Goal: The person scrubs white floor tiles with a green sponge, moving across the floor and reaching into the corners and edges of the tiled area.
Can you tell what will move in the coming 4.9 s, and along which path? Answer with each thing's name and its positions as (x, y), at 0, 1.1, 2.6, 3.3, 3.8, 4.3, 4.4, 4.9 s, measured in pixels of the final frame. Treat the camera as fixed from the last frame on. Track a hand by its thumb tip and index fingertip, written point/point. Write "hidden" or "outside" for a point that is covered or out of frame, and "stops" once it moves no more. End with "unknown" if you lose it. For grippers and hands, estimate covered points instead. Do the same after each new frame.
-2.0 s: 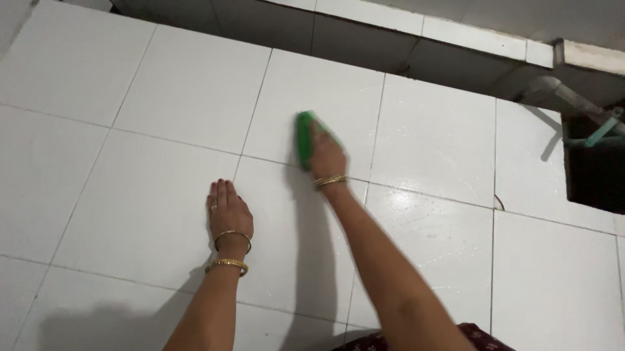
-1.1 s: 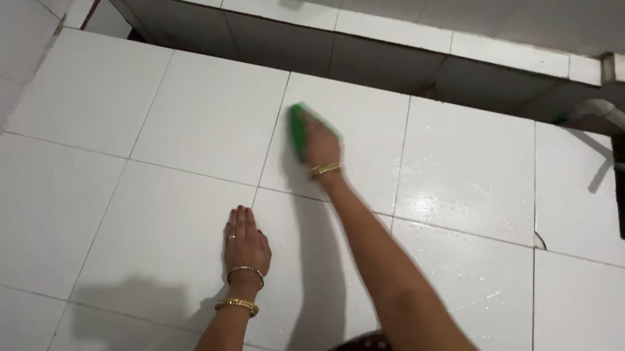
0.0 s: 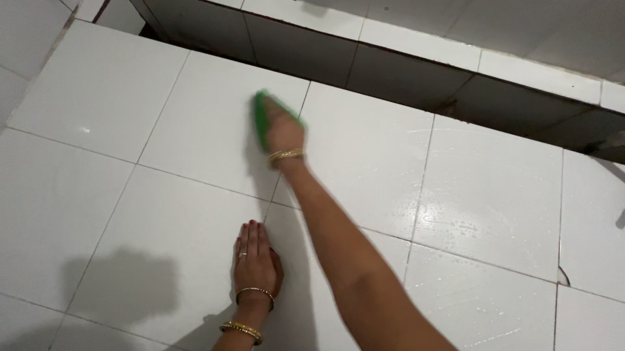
green scrub brush: (273, 121) (499, 177) (141, 174) (344, 120) (189, 142) (142, 275) (168, 270) (338, 163)
left hand: (269, 251)/(257, 225) (266, 248)/(256, 228) (210, 279)/(192, 265) (208, 280)/(192, 269) (205, 286)/(183, 282) (217, 285)/(201, 290) (219, 290)/(203, 295) (169, 307)/(151, 312)
right hand: (270, 115)/(263, 99) (512, 174)/(517, 166) (146, 161)/(121, 154) (356, 110)/(350, 101) (195, 130)/(180, 119) (134, 259)/(110, 276) (161, 253)/(141, 270) (348, 148)/(337, 146)

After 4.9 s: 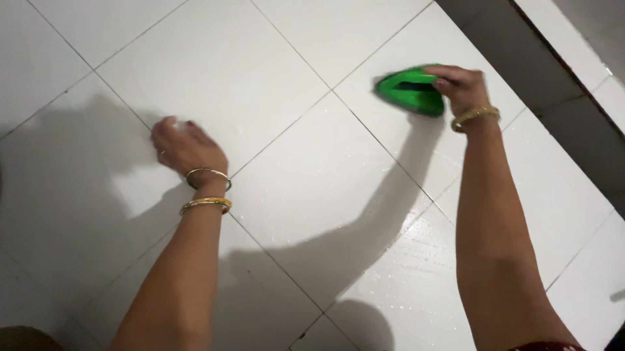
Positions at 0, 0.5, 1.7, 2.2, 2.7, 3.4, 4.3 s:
green scrub brush: (414, 91) (301, 112) (299, 12) (197, 133) (341, 174) (464, 198) (489, 176)
left hand: (192, 125)/(175, 119) (196, 147)/(176, 132) (256, 147)/(241, 123) (190, 161)/(171, 153) (212, 172)/(196, 163) (233, 163)/(220, 141) (250, 126)/(229, 104)
right hand: (433, 81)/(426, 72) (313, 112)/(301, 94) (312, 1)/outside (202, 117)/(176, 119) (350, 174)/(328, 171) (486, 192)/(495, 176) (504, 173)/(515, 166)

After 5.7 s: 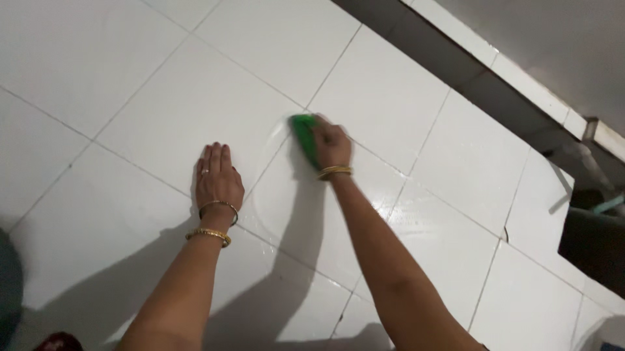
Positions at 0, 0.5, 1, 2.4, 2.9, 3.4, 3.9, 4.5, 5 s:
green scrub brush: (310, 138) (276, 132) (346, 145) (291, 82) (328, 148) (330, 70) (300, 137) (330, 134) (348, 77)
left hand: (233, 169)/(223, 147) (238, 130)/(217, 110) stops
right hand: (317, 129)/(316, 119) (275, 128)/(275, 113) (351, 137)/(359, 126) (288, 72)/(293, 61) (333, 138)/(340, 128) (332, 57)/(339, 43) (304, 126)/(309, 114) (337, 119)/(343, 113) (356, 63)/(367, 57)

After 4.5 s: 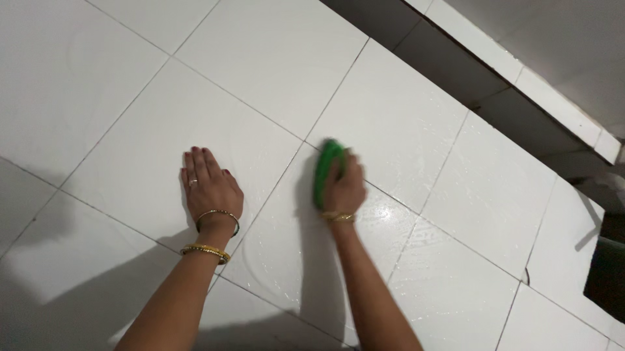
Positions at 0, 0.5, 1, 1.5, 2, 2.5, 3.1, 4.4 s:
green scrub brush: (331, 174) (353, 103) (440, 112) (223, 104) (418, 134) (262, 172) (405, 176) (293, 52)
right hand: (340, 157)/(346, 149) (361, 88)/(374, 80) (458, 99)/(462, 97) (215, 84)/(220, 70) (432, 121)/(438, 116) (260, 160)/(263, 139) (419, 163)/(431, 153) (298, 28)/(294, 14)

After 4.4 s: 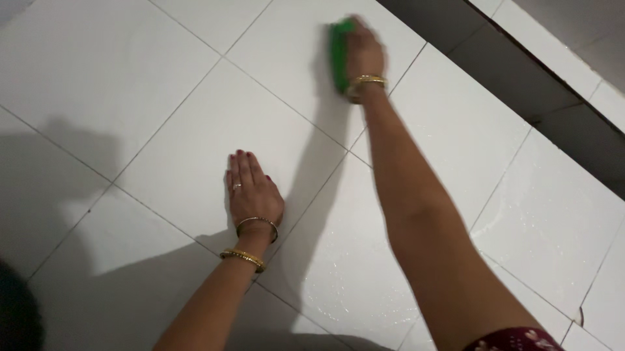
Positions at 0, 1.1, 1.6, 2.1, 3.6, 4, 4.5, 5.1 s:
green scrub brush: (345, 56) (291, 226) (247, 209) (73, 162) (306, 226) (325, 236) (534, 246) (463, 145)
left hand: (266, 178)/(247, 154) (297, 228)/(289, 223) (252, 209)/(228, 196) (92, 160)/(51, 166) (324, 241)/(297, 219) (287, 239)/(284, 215) (338, 201)/(322, 173) (390, 174)/(381, 143)
right hand: (354, 31)/(350, 15) (306, 242)/(305, 219) (325, 253)/(348, 189) (323, 247)/(339, 169) (334, 218)/(350, 196) (326, 230)/(332, 204) (558, 250)/(571, 240) (474, 137)/(485, 121)

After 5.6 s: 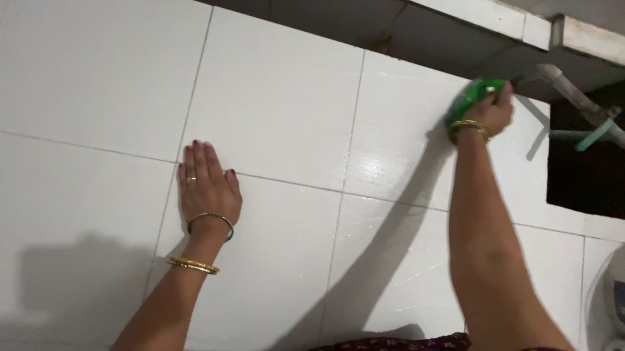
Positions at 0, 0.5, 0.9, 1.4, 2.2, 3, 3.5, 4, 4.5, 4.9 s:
green scrub brush: (475, 103) (215, 48) (281, 96) (475, 178) (409, 166) (262, 80) (145, 78) (133, 110) (175, 168) (132, 100)
left hand: (229, 172)/(205, 145) (230, 169)/(206, 142) (229, 172)/(204, 144) (234, 173)/(209, 142) (91, 273)/(46, 259) (65, 226)/outside (56, 221)/outside (51, 226)/outside (35, 226)/outside (36, 226)/outside
right hand: (491, 90)/(495, 83) (207, 37)/(205, 5) (288, 93)/(289, 69) (506, 171)/(497, 162) (422, 167)/(431, 147) (268, 71)/(269, 70) (151, 70)/(157, 68) (134, 103)/(135, 93) (189, 163)/(184, 132) (137, 92)/(129, 63)

